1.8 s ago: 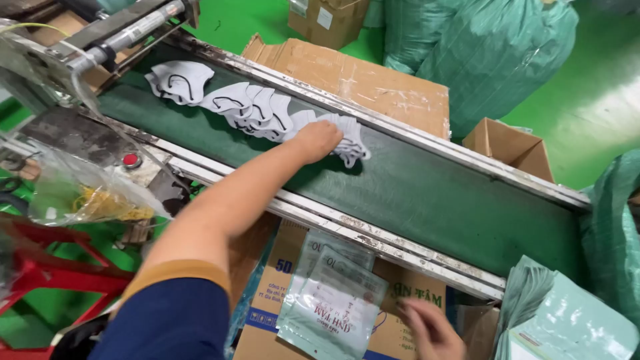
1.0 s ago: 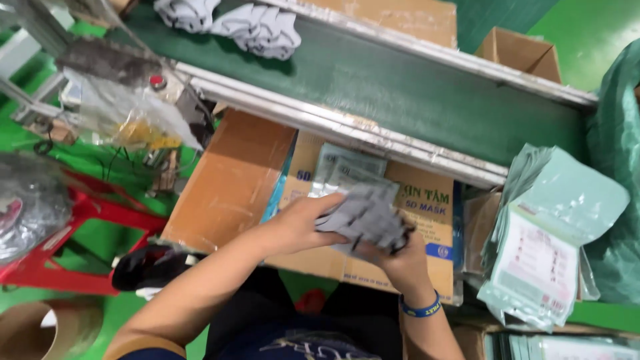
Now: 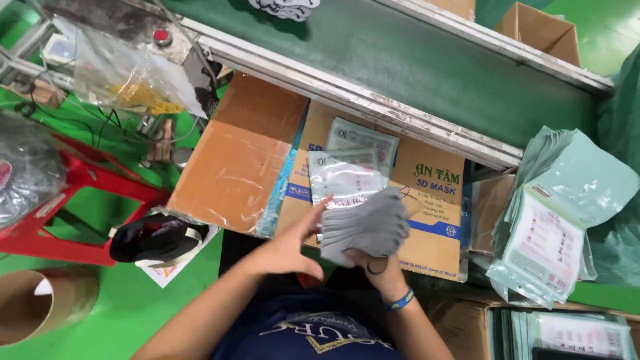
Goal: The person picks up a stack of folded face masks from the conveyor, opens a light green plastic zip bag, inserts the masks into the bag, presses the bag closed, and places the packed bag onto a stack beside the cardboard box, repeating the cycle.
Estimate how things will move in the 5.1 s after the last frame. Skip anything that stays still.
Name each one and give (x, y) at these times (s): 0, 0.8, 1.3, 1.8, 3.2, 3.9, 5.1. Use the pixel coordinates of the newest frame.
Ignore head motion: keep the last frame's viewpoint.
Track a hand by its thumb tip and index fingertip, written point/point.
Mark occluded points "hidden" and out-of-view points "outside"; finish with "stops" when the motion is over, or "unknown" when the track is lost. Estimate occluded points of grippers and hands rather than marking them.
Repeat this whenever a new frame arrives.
stack of grey folded masks: (362, 228) (352, 277) (330, 222) (349, 194) (366, 270) (355, 259) hidden
light green zip bag: (347, 182) (354, 181) (380, 229) (368, 195) (366, 262) (355, 253) hidden
left hand: (322, 278)/(333, 201) (332, 276)/(333, 264) (316, 227)/(327, 215) (335, 212)/(338, 196) (342, 250)/(333, 246) (334, 250)/(333, 242) (332, 70)/(355, 26)
right hand: (345, 251)/(354, 220) (367, 215)/(367, 204) (373, 208)/(360, 201) (343, 219)/(348, 189) (403, 253)/(398, 245) (379, 253)/(371, 242) outside

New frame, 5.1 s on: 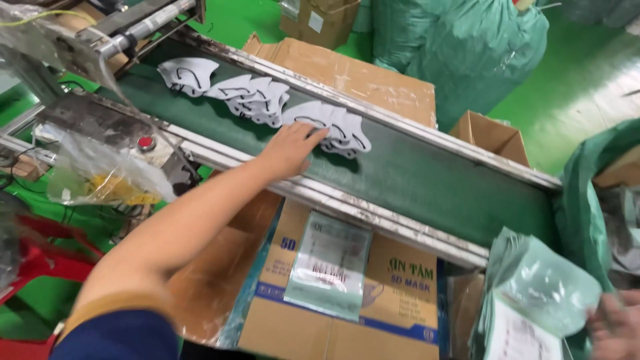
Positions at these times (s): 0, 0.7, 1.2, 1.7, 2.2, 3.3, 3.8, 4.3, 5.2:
stack of grey folded masks: (330, 127) (371, 208) (316, 306) (310, 322) (265, 312) (298, 304) outside outside outside
light green zip bag: (330, 265) (330, 265) (330, 265) (330, 265) (337, 262) (354, 309) outside outside outside
left hand: (307, 165)/(327, 131) (366, 243)/(357, 196) (304, 325)/(326, 255) (298, 316)/(301, 289) (257, 306)/(273, 290) (294, 290)/(302, 280) outside outside/(316, 352) (288, 287)/(292, 275)
right hand: (620, 298)/(616, 287) (353, 249)/(362, 229) (318, 335)/(340, 282) (311, 332)/(315, 307) (351, 299)/(346, 286) (332, 297)/(330, 277) outside/(320, 327) (340, 356)/(337, 352) outside/(621, 266)

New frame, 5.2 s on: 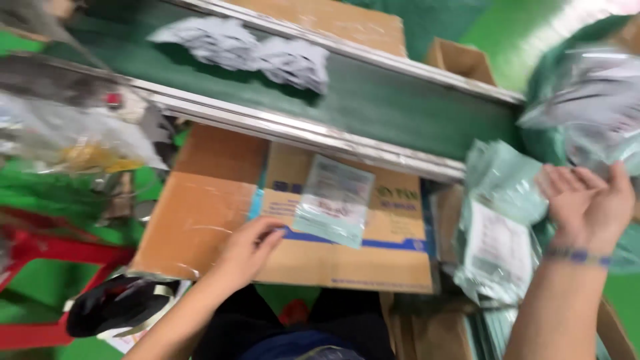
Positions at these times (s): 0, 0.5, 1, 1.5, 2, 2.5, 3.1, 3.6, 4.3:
stack of grey folded masks: (292, 63) (292, 63) (286, 78) (349, 185) (310, 246) (304, 254) (337, 252) (283, 299) (317, 277)
light green zip bag: (335, 200) (335, 200) (335, 200) (335, 200) (335, 200) (335, 200) (335, 200) (322, 208) (340, 219)
left hand: (280, 232)/(282, 222) (287, 106)/(299, 69) (287, 82)/(297, 74) (344, 217)/(334, 165) (295, 270)/(306, 214) (297, 262)/(297, 232) (306, 299)/(302, 231) (285, 296)/(295, 255) (303, 282)/(312, 265)

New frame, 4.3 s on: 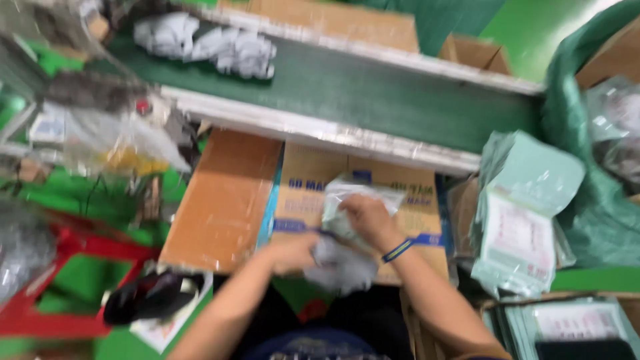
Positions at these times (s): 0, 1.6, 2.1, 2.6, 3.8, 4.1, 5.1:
stack of grey folded masks: (340, 265) hidden (365, 257) hidden hidden hidden hidden
stack of grey folded masks: (235, 50) (235, 50) (235, 50) (235, 50) (321, 230) (322, 249) (300, 251)
light green zip bag: (362, 208) (361, 276) (358, 242) hidden hidden hidden hidden
bundle of light green zip bags: (522, 215) (522, 215) (522, 215) (522, 215) (522, 215) (522, 215) (513, 227)
right hand: (349, 211)/(341, 209) (360, 285)/(360, 279) (395, 218)/(390, 217) (512, 143)/(515, 129) (324, 255)/(334, 212) (325, 276)/(337, 224) (516, 217)/(530, 222)

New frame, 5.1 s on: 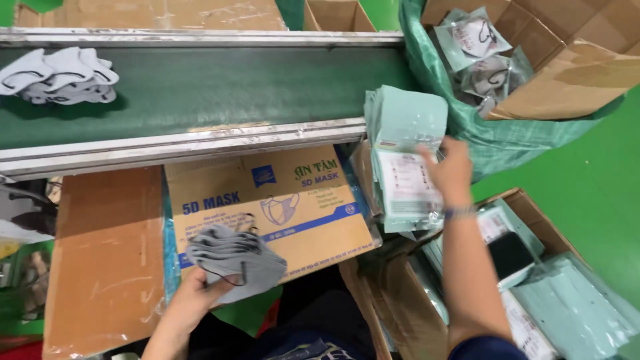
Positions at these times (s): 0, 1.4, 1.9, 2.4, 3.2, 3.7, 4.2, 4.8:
stack of grey folded masks: (235, 260) (268, 214) (131, 154) outside (229, 236) (304, 283) (272, 240) (300, 232)
light green zip bag: hidden (235, 211) (209, 253) (291, 192) (278, 210) (276, 207) (292, 229) (283, 246)
bundle of light green zip bags: (408, 165) (233, 224) (202, 268) (287, 201) (267, 209) stops
left hand: (238, 285)/(241, 270) (247, 241)/(246, 223) (99, 196)/(103, 191) outside (215, 287)/(206, 249) (276, 300)/(276, 281) (250, 269)/(257, 250) (265, 262)/(275, 249)
right hand: (411, 153)/(424, 153) (279, 204)/(277, 202) (234, 227)/(225, 204) (312, 187)/(318, 175) (228, 263)/(224, 247) (295, 241)/(296, 235) (299, 213)/(285, 211) (266, 307)/(242, 278)

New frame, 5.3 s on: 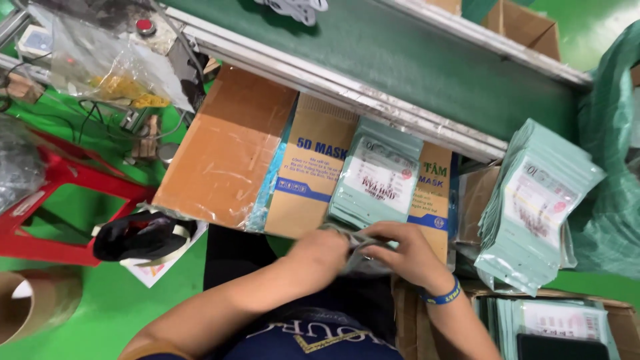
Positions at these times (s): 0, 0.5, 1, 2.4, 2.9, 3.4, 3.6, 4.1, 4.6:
stack of grey folded masks: (362, 255) (358, 267) (364, 270) hidden hidden hidden hidden hidden hidden
stack of grey folded masks: (295, 8) (295, 8) (295, 8) (295, 8) (338, 53) (375, 29) (370, 131) (306, 156) (244, 160)
left hand: (346, 265)/(345, 260) (344, 244)/(346, 231) (338, 246)/(330, 241) (302, 119)/(303, 92) (322, 84)/(354, 64) (369, 49)/(364, 11) (370, 141)/(354, 92) (294, 173)/(292, 113) (256, 191)/(262, 172)
right hand: (364, 257)/(360, 241) (378, 244)/(371, 237) (399, 243)/(393, 238) unknown

